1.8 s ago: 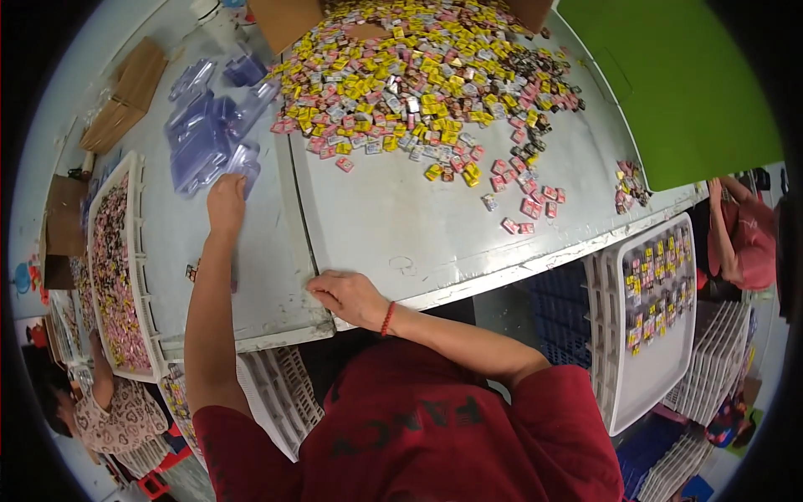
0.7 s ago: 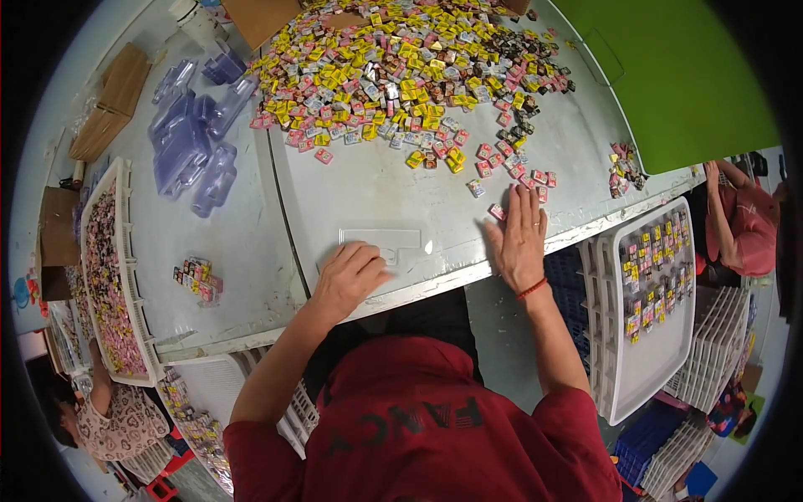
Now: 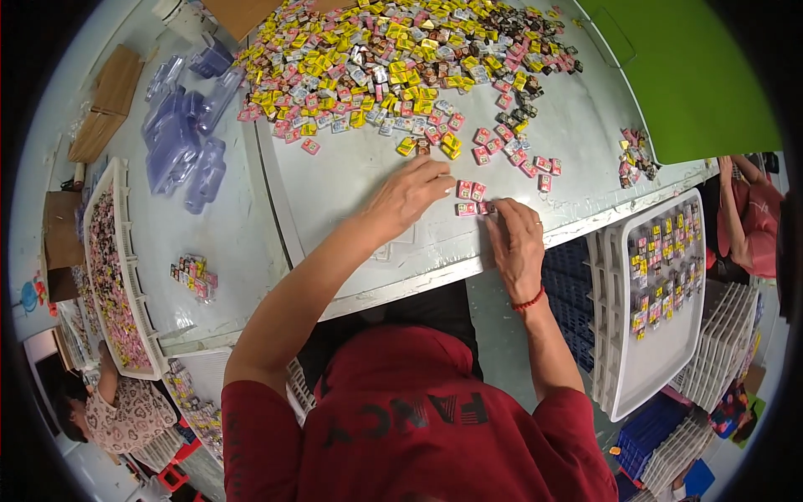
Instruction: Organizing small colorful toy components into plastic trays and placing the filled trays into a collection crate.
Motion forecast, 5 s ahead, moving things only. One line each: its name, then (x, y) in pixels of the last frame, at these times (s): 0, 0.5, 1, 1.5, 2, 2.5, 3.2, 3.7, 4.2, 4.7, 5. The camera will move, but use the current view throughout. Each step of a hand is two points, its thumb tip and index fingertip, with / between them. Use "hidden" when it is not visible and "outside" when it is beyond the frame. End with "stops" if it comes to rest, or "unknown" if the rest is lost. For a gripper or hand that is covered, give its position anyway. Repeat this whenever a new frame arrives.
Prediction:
bunch of pink toy pieces: (472, 197) (479, 192) (484, 187) (366, 230) (362, 218) (362, 220) (360, 215) (360, 215) (360, 215) hidden hidden
silver toy piece: hidden hidden hidden hidden hidden hidden hidden hidden (358, 163) (384, 204) (391, 210)
left hand: (438, 196)/(451, 181) (461, 200)/(473, 176) (471, 208)/(480, 197) (359, 235)/(360, 219) (357, 224)/(355, 211) (363, 235)/(360, 208) (368, 250)/(348, 200) (345, 143)/(348, 126) (352, 171)/(354, 150) (382, 212)/(375, 194) (391, 219)/(386, 206)
right hand: (493, 221)/(498, 201) (495, 208)/(496, 184) (492, 201)/(488, 179) (380, 231)/(372, 217) (378, 224)/(369, 209) (378, 225)/(371, 211) (388, 218)/(387, 201) (368, 130)/(361, 117) (384, 150)/(379, 139) (409, 203)/(408, 188) (408, 213)/(408, 196)

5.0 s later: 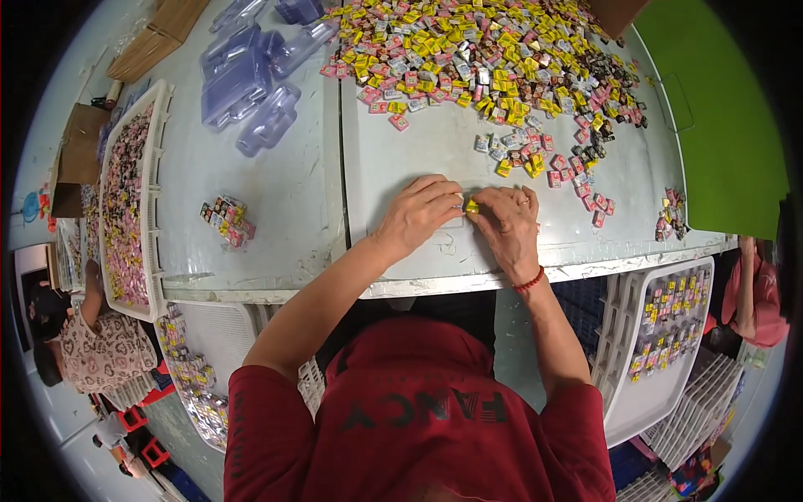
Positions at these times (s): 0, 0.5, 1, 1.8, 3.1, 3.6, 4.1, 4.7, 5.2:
black toy piece: hidden hidden hidden (586, 151) (476, 194) (481, 198) (473, 194) stops
left hand: (456, 214)/(456, 201) (453, 211)/(456, 198) (448, 210)/(450, 200) (461, 230)/(469, 203) (457, 233)/(469, 198) (453, 239)/(468, 200) (513, 126)/(520, 109) (500, 121)/(510, 111) (494, 123)/(495, 108)
right hand: (474, 214)/(480, 197) (475, 201)/(478, 191) (468, 209)/(472, 198) (582, 157)/(588, 149) (476, 201)/(485, 201) (480, 212)/(488, 211) (544, 102)/(551, 96) (534, 133)/(545, 127) (527, 104)/(531, 96)

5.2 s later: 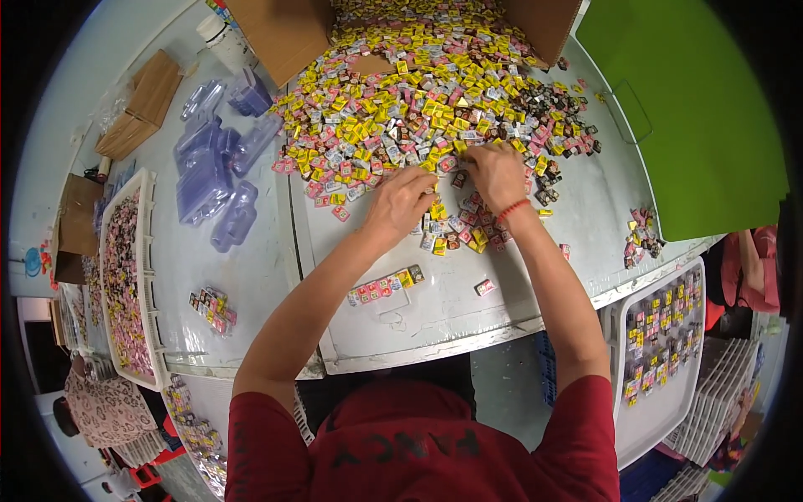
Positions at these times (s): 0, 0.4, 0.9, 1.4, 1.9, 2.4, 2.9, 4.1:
brown and silver toy piece: hidden hidden (419, 220) (409, 231) (399, 228) (360, 257) (397, 302) hidden
left hand: (433, 196)/(432, 180) (445, 204)/(448, 194) (420, 226)/(419, 214) (414, 241)/(414, 224) (400, 241)/(400, 227) (360, 261)/(358, 248) (396, 313)/(392, 301) (399, 342)/(393, 305)
right hand: (468, 165)/(471, 156) (469, 177)/(466, 167) (469, 175)/(468, 163) (461, 271)/(461, 257) (454, 275)/(460, 254) (448, 251)/(445, 239) (419, 295)/(410, 284) (413, 314)/(401, 298)

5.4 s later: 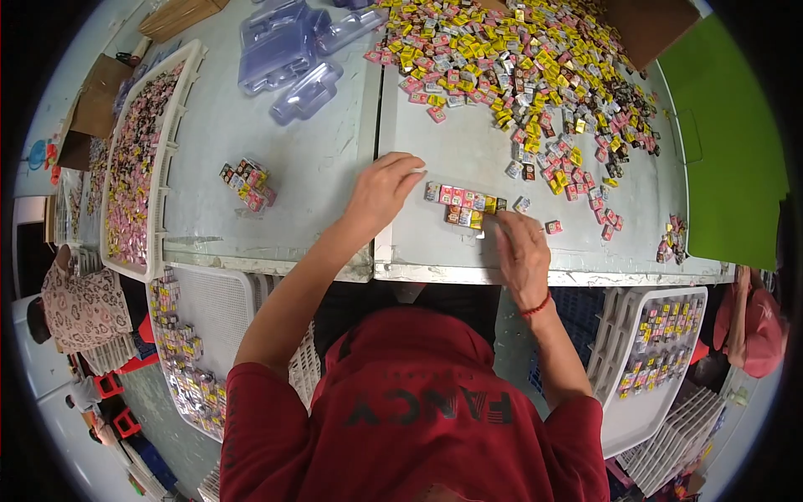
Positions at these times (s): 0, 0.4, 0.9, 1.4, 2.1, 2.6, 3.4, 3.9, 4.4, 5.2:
clear plastic blister tray: (465, 203) (461, 204) (425, 209) (263, 178) (246, 183) stops
clear plastic blister tray: hidden hidden hidden hidden (291, 97) (323, 85) (403, 175) (444, 206) (463, 223) (463, 223)
bunch of pink toy pieces: (457, 196) (451, 205) (419, 221) (269, 190) hidden hidden hidden hidden hidden hidden
yellow toy piece: (491, 203) (480, 191) (433, 183) (255, 163) hidden hidden hidden hidden hidden hidden
black toy piece: (501, 205) (490, 185) (430, 171) (245, 156) hidden hidden hidden hidden hidden hidden
silver toy piece: (479, 201) (470, 196) (431, 195) (263, 170) hidden hidden hidden hidden hidden hidden
brown and silver toy piece: (453, 215) (460, 223) (442, 223) (282, 175) hidden hidden hidden hidden hidden hidden
left hand: (419, 179)/(418, 166) (445, 192)/(441, 189) (412, 200)/(412, 207) (247, 188)/(259, 190) (272, 143)/(272, 144) (327, 105)/(320, 105) (396, 149)/(396, 138) (448, 206)/(447, 174) (504, 177)/(516, 165) (508, 215)/(522, 203)
right hand: (499, 228)/(501, 210) (498, 224)/(495, 213) (465, 196)/(460, 185) (279, 148)/(280, 147) (337, 183)/(339, 178) (375, 233)/(372, 229) (392, 244)/(390, 233) (528, 228)/(532, 218) (527, 182)/(529, 168) (552, 238)/(566, 223)

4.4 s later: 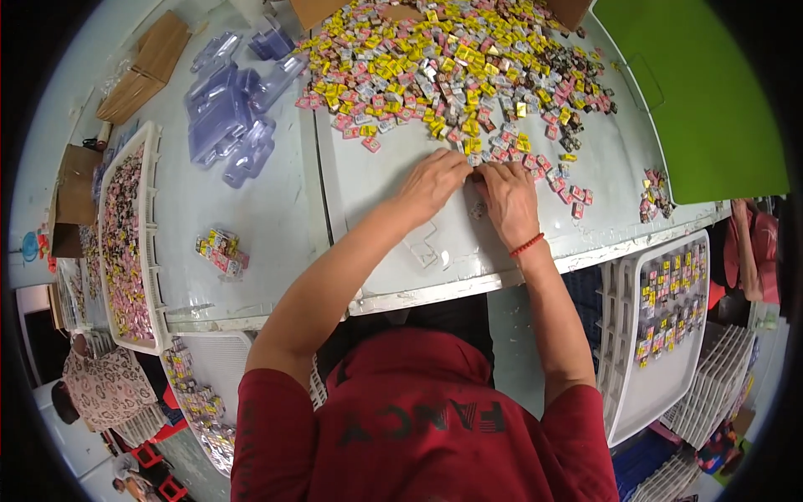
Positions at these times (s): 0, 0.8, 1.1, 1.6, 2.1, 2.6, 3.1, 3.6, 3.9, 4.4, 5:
clear plastic blister tray: (419, 241) (419, 241) (419, 241) (419, 241) (417, 234) (444, 224) stops
pink toy piece: (517, 222) (516, 223) (484, 224) (420, 226) (447, 217) (430, 227) hidden hidden hidden (432, 226) (432, 226)
left hand: (458, 185)/(467, 171) (471, 222)/(482, 206) (461, 198)/(464, 178) (396, 212)/(401, 196) (410, 243)/(415, 227) (420, 235)/(422, 224) (417, 241)/(426, 213) (410, 253)/(424, 224) (412, 257)/(422, 221) (463, 162)/(469, 152) (481, 133)/(484, 128)
right hand: (483, 184)/(481, 169) (520, 234)/(532, 215) (513, 227)/(521, 210) (424, 237)/(423, 218) (453, 227)/(448, 208) (438, 236)/(436, 219) (422, 256)/(439, 219) (416, 265)/(434, 225) (417, 270)/(436, 225) (571, 152)/(579, 136) (559, 152)/(569, 134)

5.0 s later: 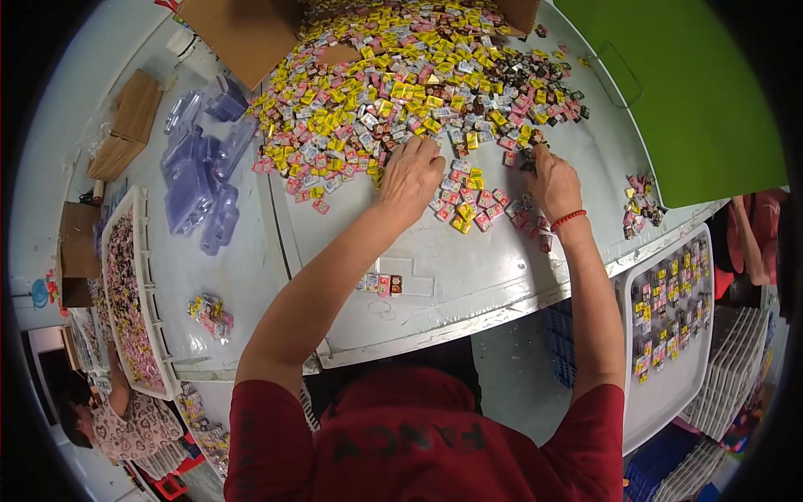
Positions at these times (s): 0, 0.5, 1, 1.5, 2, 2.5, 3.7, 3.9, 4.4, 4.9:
bunch of dark toy pieces: (531, 162) (488, 244) (474, 268) (461, 281) (427, 279) stops
left hand: (433, 173)/(435, 167) (426, 184)/(431, 174) (413, 293)/(417, 282) (411, 306)/(411, 262) (421, 295)/(421, 254) (426, 298)/(422, 252) (398, 285)/(399, 272) (400, 286)/(401, 276) (401, 297)/(407, 287) (408, 296)/(413, 287)
right hand: (526, 174)/(535, 153) (488, 245)/(495, 218) (478, 271)/(484, 252) (460, 281)/(471, 265) (429, 279)/(435, 272) (436, 290)/(442, 277) (438, 288)/(432, 272) (438, 288)/(433, 273) (439, 285)/(433, 271) (444, 285)/(435, 267)

